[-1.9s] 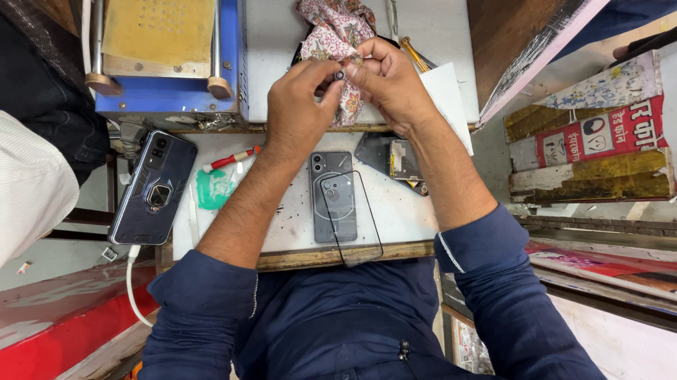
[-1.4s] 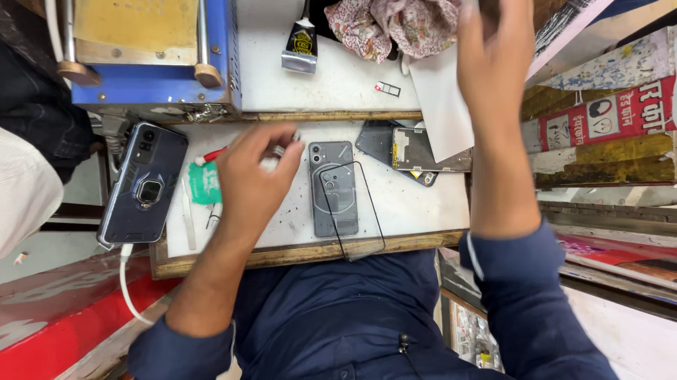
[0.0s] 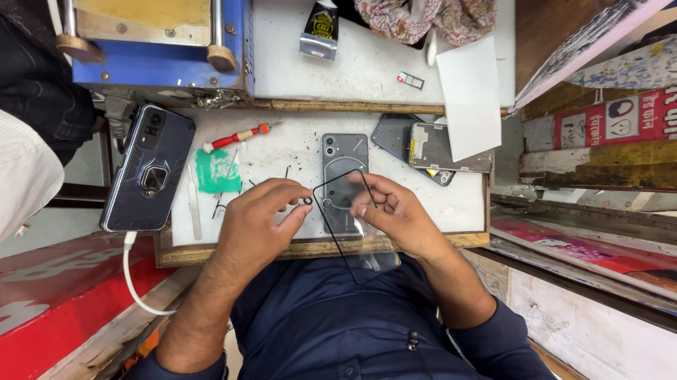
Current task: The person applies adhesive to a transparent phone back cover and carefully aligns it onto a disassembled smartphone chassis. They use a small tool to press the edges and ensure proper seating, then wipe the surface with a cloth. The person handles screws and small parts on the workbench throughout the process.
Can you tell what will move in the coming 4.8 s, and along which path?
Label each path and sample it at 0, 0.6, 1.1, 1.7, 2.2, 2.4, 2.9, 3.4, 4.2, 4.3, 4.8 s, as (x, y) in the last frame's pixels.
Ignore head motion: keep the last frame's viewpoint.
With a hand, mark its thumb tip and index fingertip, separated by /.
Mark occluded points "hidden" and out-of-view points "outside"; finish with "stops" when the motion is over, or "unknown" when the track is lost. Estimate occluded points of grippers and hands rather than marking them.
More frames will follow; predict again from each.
transparent phone back cover: (357, 225) (355, 238) (348, 236) (346, 234) (345, 232) (343, 233) (337, 232) (338, 223) (313, 197) (309, 196) (285, 192)
small black camera lens ring: (307, 201) (308, 217) (304, 214) (304, 211) (305, 211) (304, 209) (309, 198) hidden hidden hidden (297, 142)
left hand: (307, 209)/(305, 194) (303, 226)/(313, 212) (298, 218)/(305, 192) (295, 211)/(304, 203) (300, 214)/(306, 206) (303, 212)/(307, 205) (305, 204)/(310, 198) (324, 217)/(303, 185) (312, 219)/(303, 181) (311, 216)/(302, 180) (269, 204)/(283, 175)
right hand: (360, 210)/(352, 174) (352, 223)/(334, 193) (348, 220)/(332, 191) (349, 220)/(334, 191) (347, 221)/(335, 192) (345, 221)/(334, 193) (348, 218)/(342, 190) (350, 213)/(354, 190) (384, 202)/(386, 173) (385, 196)/(388, 167) (350, 186)/(353, 144)

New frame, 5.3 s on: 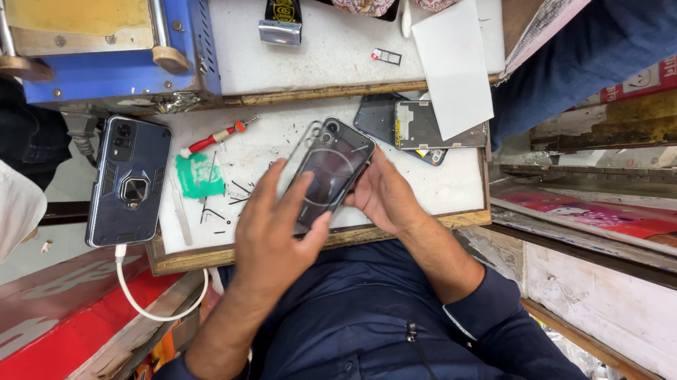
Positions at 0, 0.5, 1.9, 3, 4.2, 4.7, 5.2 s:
transparent phone back cover: (315, 177) (331, 177) (341, 192) (334, 209) (317, 192) (325, 191) (314, 206)
grey smartphone chassis: (330, 177) (334, 176) (340, 190) (333, 209) (316, 191) (324, 189) (311, 182)
small black camera lens ring: (316, 131) (339, 131) (351, 145) (324, 166) (281, 161) (290, 159) (294, 164)
left hand: (322, 217)/(303, 176) (342, 206)/(329, 170) (317, 208)/(314, 201) (322, 196)/(316, 177) (299, 187)/(292, 177) (304, 184)/(300, 173) (330, 195)/(276, 141)
right hand: (374, 150)/(339, 141) (385, 148)/(346, 135) (358, 174)/(343, 165) (340, 198)/(333, 177) (352, 219)/(339, 211) (357, 213)/(343, 203) (344, 229)/(337, 187)

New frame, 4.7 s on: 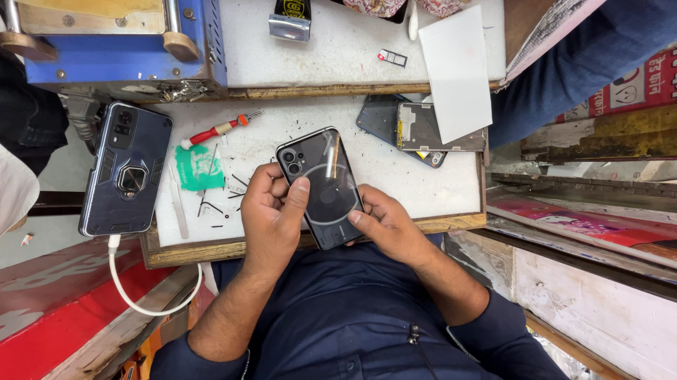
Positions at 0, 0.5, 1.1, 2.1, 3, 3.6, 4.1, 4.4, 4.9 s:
transparent phone back cover: (323, 190) (312, 204) (243, 211) (269, 212) (319, 193) (312, 194) (342, 84) (355, 70) (353, 67)
grey smartphone chassis: (323, 188) (311, 180) (243, 184) (270, 187) (338, 179) (334, 183) stops
black adhesive tube: (291, 18) (291, 18) (291, 18) (291, 18) (291, 18) (291, 18) (291, 18) (291, 18) outside
small black camera lens ring: (289, 156) (293, 162) hidden hidden hidden (344, 161) (372, 88) (391, 38) (395, 33)
left hand: (303, 182)/(299, 171) (328, 194)/(276, 138) (261, 196)/(221, 134) (299, 204)/(246, 132) (341, 210)/(353, 148) (297, 233)/(307, 174) (321, 146)/(327, 83) (329, 115)/(341, 54) (290, 43)/(287, 1)
right hand: (354, 213)/(340, 203) (340, 229)/(334, 188) (343, 166)/(331, 149) (340, 201)/(332, 173) (401, 181)/(411, 153) (401, 187)/(403, 185) (397, 179)/(390, 172) (392, 179)/(385, 172) (392, 180)/(385, 174)

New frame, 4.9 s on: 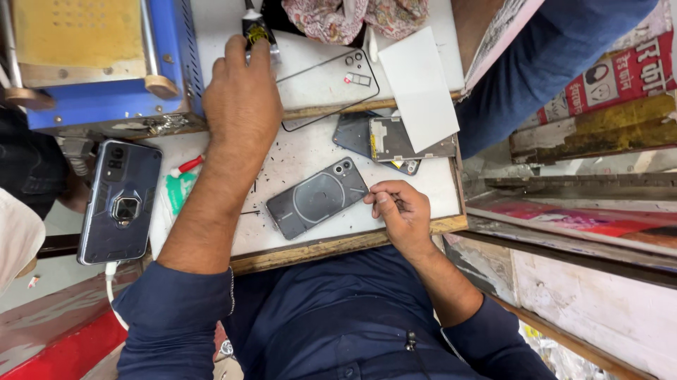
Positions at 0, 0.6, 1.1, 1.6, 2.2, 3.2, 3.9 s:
black adhesive tube: (257, 37) (336, 202) (323, 254) (313, 261) (248, 242) (248, 225) (248, 223)
left hand: (269, 74)/(262, 38) (312, 225)/(322, 216) (313, 258)/(307, 247) (303, 250)/(299, 244) (253, 252)/(250, 245) (250, 234)/(245, 227) (253, 232)/(245, 222)
right hand: (377, 191)/(371, 186) (359, 220)/(350, 196) (324, 253)/(318, 241) (322, 258)/(317, 244) (326, 216)/(316, 203) (330, 179)/(326, 171) (330, 171)/(326, 163)

